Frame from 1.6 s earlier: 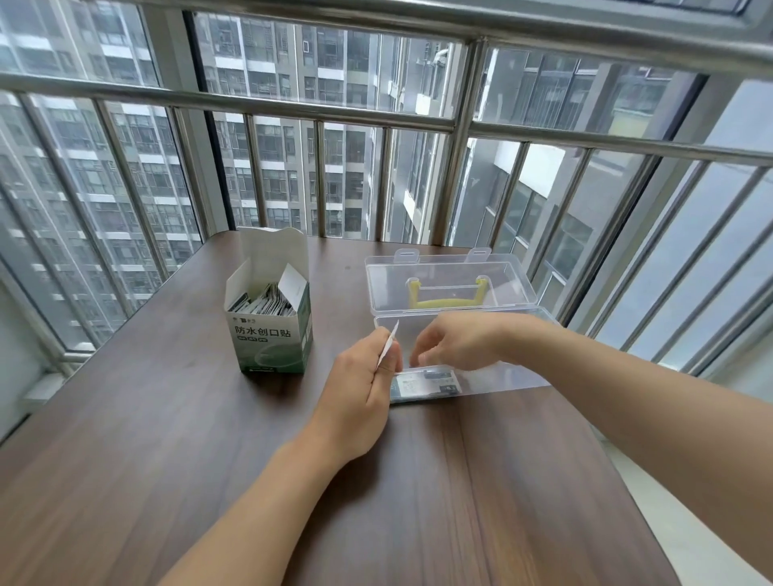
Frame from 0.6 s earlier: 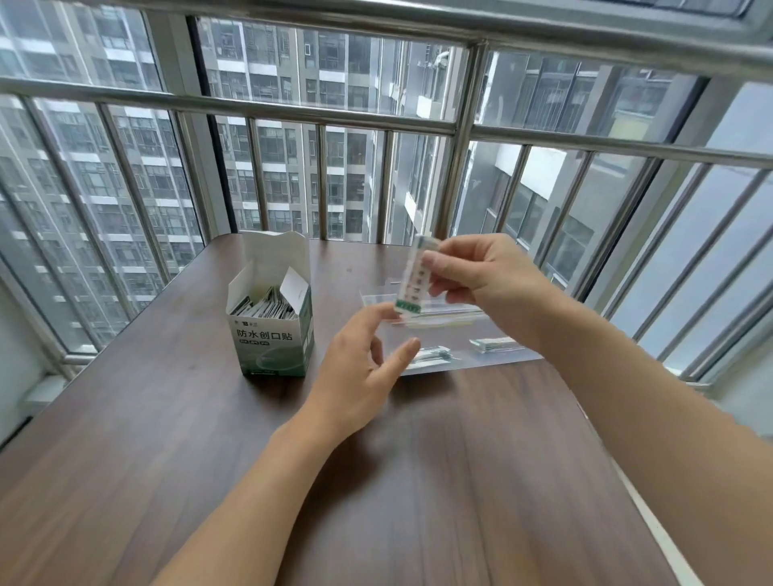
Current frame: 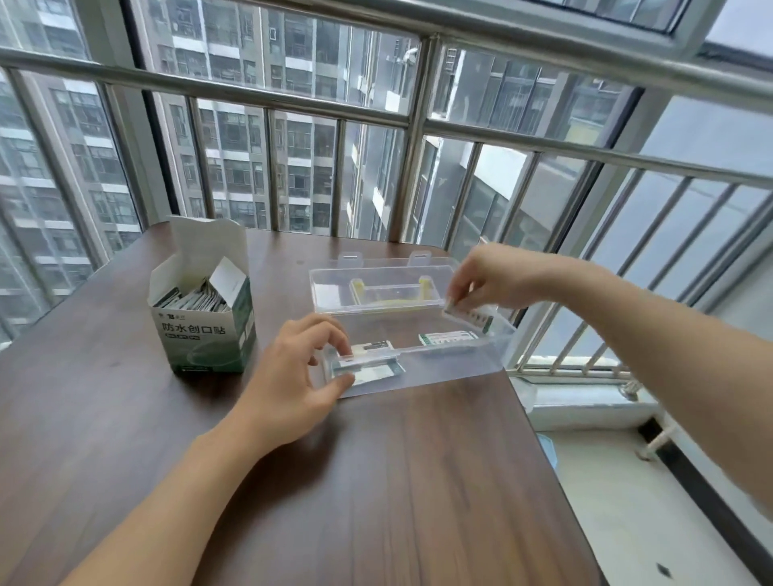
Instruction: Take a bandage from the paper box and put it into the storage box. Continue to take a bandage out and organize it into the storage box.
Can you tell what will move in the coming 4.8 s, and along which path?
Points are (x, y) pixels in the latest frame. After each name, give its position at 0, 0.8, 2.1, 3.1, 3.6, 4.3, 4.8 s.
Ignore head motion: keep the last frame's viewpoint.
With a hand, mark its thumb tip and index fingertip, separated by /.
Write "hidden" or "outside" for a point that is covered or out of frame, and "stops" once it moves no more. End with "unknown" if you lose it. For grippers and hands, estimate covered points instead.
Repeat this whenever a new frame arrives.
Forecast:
green and white paper bandage box: (205, 318) (205, 318) (205, 318) (196, 308) (198, 308) (198, 305) (184, 311)
clear plastic storage box with yellow handle: (405, 330) (401, 327) (395, 303) stops
small bandage with red print and green ends: (467, 317) (435, 341) hidden hidden hidden hidden hidden
bunch of wrapped bandages: hidden hidden hidden hidden hidden (199, 235) (306, 267)
left hand: (353, 379)/(351, 359) (356, 386)/(347, 373) (189, 280)/(132, 248) (243, 339)/(191, 289) (243, 335)/(193, 288) (229, 326)/(166, 289) (289, 302)/(210, 221)
right hand: (458, 307)/(452, 310) (455, 336)/(440, 341) (339, 254)/(347, 259) (212, 282)/(205, 281) (209, 296)/(196, 287) (218, 216)/(222, 234) (333, 286)/(310, 285)

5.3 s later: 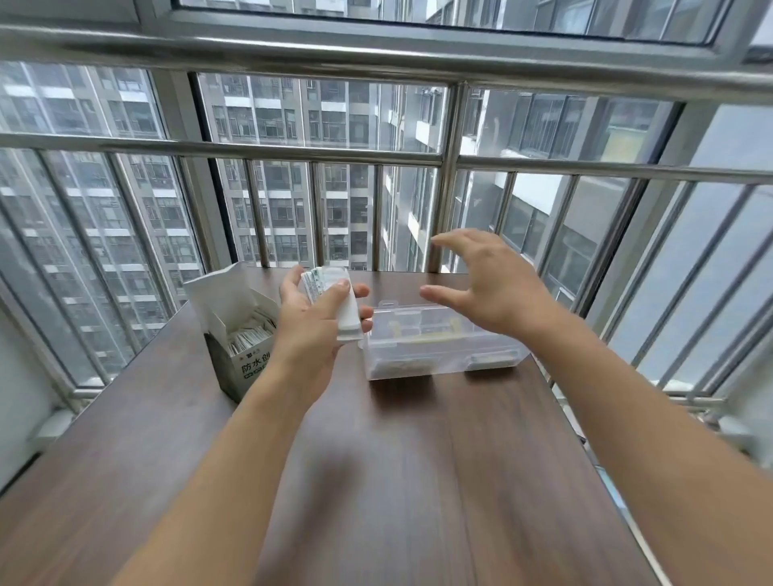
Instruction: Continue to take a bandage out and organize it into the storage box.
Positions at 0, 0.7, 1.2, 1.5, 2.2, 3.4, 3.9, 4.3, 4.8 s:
bunch of wrapped bandages: (333, 302) (404, 364) (404, 362) (407, 352) (404, 348) (373, 334) (388, 343) (383, 335) (396, 342)
small bandage with red print and green ends: hidden hidden hidden hidden hidden hidden hidden (444, 339) (478, 415)
left hand: (341, 282)/(317, 265) (428, 364)/(430, 368) (415, 366)/(428, 349) (420, 368)/(416, 341) (417, 350)/(414, 337) (393, 311)/(401, 341) (417, 346)/(416, 340) (403, 335)/(403, 328) (408, 338)/(400, 328)
right hand: (419, 290)/(433, 252) (423, 394)/(424, 403) (421, 344)/(428, 336) (434, 351)/(427, 345) (426, 352)/(443, 343) (451, 331)/(449, 316) (444, 353)/(433, 345) (459, 348)/(460, 353) (488, 388)/(494, 401)

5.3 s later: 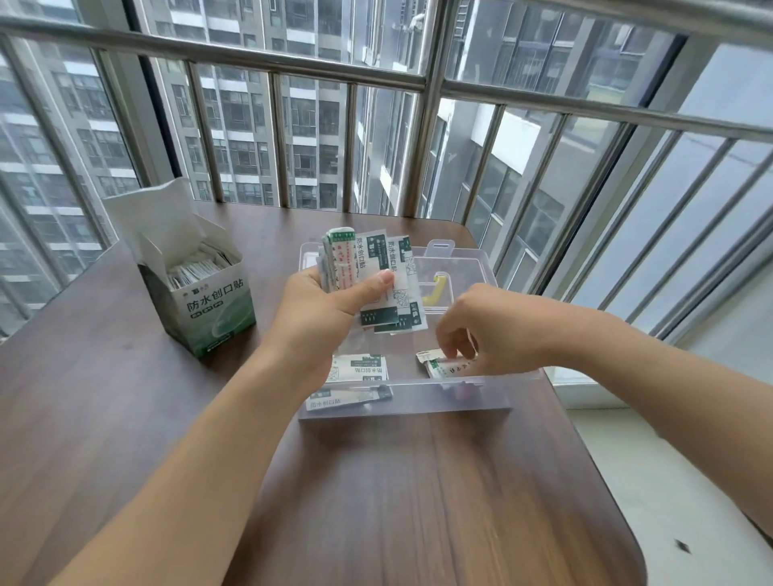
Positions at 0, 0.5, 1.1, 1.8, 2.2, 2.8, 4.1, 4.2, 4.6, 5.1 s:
bunch of wrapped bandages: (373, 280) (372, 280) (373, 280) (372, 278) (375, 279) (375, 279) (362, 271) stops
small bandage with red print and green ends: (449, 366) (443, 355) (440, 354) (454, 353) (439, 350) stops
right hand: (463, 364)/(460, 363) (446, 369)/(442, 345) (436, 346)/(434, 345) (461, 321)/(463, 325) (455, 356)/(458, 349) (441, 350)/(459, 355) (407, 266)/(409, 276) (404, 267)/(405, 275) (417, 268)/(394, 269) (420, 263)/(410, 266)

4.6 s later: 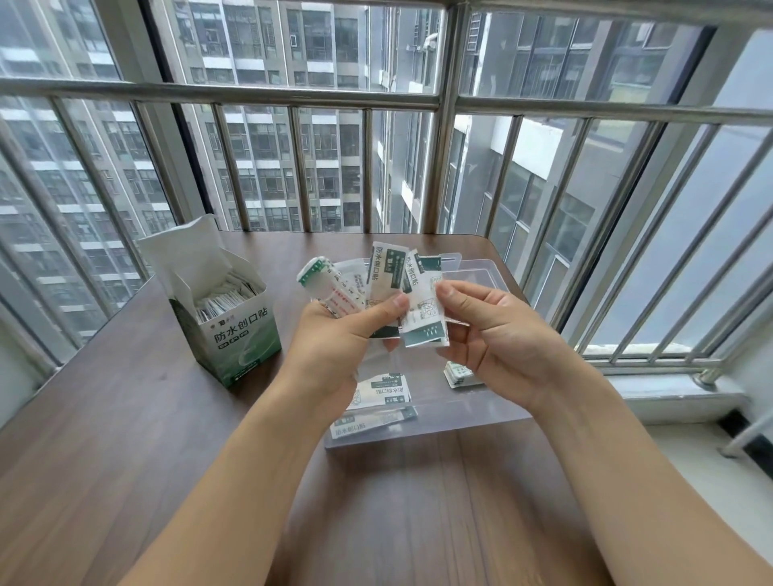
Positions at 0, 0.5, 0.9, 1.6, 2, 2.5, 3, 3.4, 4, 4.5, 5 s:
bunch of wrapped bandages: (377, 297) (378, 300) (367, 300) (370, 304) (364, 304) (356, 305) (309, 280) (309, 281) (310, 281) (310, 280) (304, 281)
few wide white and dark green bandages: (423, 308) (428, 303) (443, 291) (406, 304) (419, 315) (416, 319) (386, 346) (364, 379) (367, 388) (353, 386) (356, 381)
few small bandages with red print: (332, 288) (336, 291) (340, 292) (348, 294) (348, 288) (342, 286) (293, 275) (297, 276) (297, 277) (298, 276) (290, 276)
left hand: (406, 303)/(405, 290) (404, 305)/(400, 297) (407, 302)/(408, 301) (419, 304)/(422, 300) (408, 292)/(417, 309) (399, 298)/(407, 313) (330, 263)/(350, 293) (338, 265)/(352, 288) stops
right hand: (437, 291)/(414, 292) (439, 284)/(430, 288) (435, 282)/(425, 286) (416, 290)/(425, 252) (422, 295)/(414, 295) (422, 312)/(411, 291) (391, 339)/(396, 347) (367, 373)/(374, 375) (375, 361)/(385, 371) (333, 383)/(381, 425) (359, 384)/(395, 413)

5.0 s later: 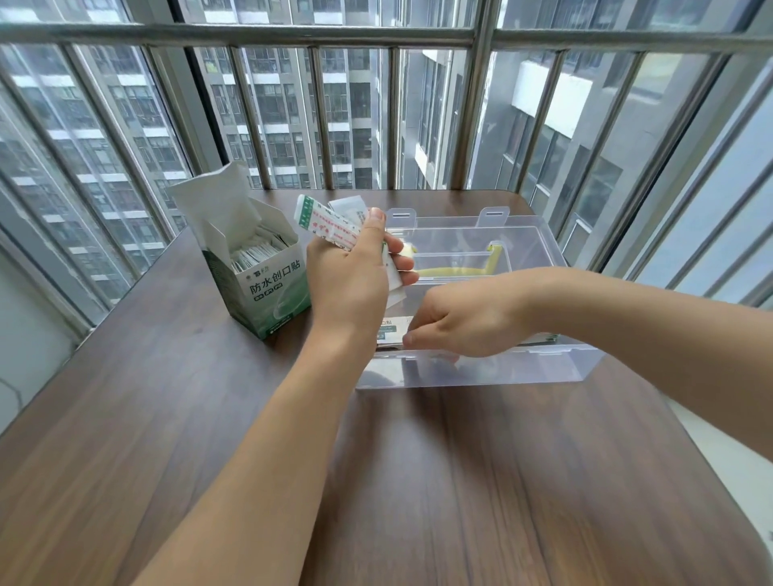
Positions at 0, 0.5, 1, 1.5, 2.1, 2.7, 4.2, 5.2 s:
bunch of wrapped bandages: (342, 227) (401, 256) (418, 272) (419, 269) (421, 273) (423, 277) (424, 288) (405, 270)
few wide white and dark green bandages: (394, 332) (421, 341) stops
few small bandages with red print: (327, 222) (396, 241) (469, 244) (480, 237) (475, 255) (493, 287) (501, 326) (504, 326)
left hand: (377, 212)/(390, 236) (456, 270)/(449, 266) (462, 257)/(460, 264) (458, 248)/(457, 251) (468, 279)/(464, 270) (469, 282)/(461, 276) (469, 272)/(461, 279) (416, 223)/(438, 253)
right hand: (399, 334)/(439, 362) (417, 249)/(418, 200) (460, 235)/(446, 230) (477, 231)/(472, 223) (468, 228)/(470, 245) (467, 319)/(467, 277) (527, 314)/(521, 315) (384, 293)/(418, 227)

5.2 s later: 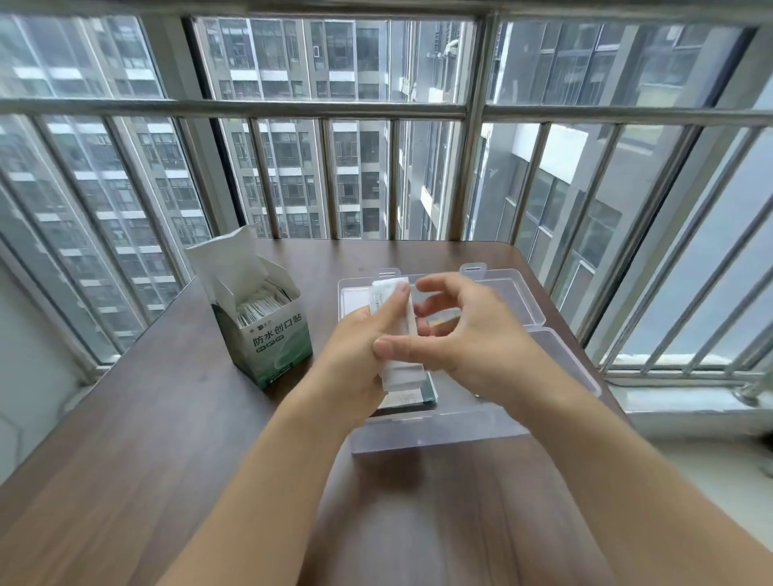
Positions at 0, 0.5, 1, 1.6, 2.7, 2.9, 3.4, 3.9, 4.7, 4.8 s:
bunch of wrapped bandages: (396, 329) (418, 328) (426, 327) (428, 332) (424, 321) (427, 321) (422, 323) (425, 316) (438, 321) (435, 325)
left hand: (408, 285)/(428, 312) (428, 327)/(443, 314) (433, 323)/(439, 313) (418, 316)/(444, 316) (413, 296)/(434, 302) (406, 289)/(438, 302) (428, 301)/(436, 305) (426, 304)/(430, 299) (460, 337)/(457, 339) (447, 332)/(434, 334)
right hand: (374, 354)/(409, 288) (429, 332)/(438, 302) (459, 314)/(453, 322) (450, 315)/(443, 321) (448, 317)/(438, 308) (447, 318)/(437, 307) (440, 325)/(434, 308) (449, 315)/(447, 297) (421, 310)/(426, 298) (426, 313)/(423, 307)

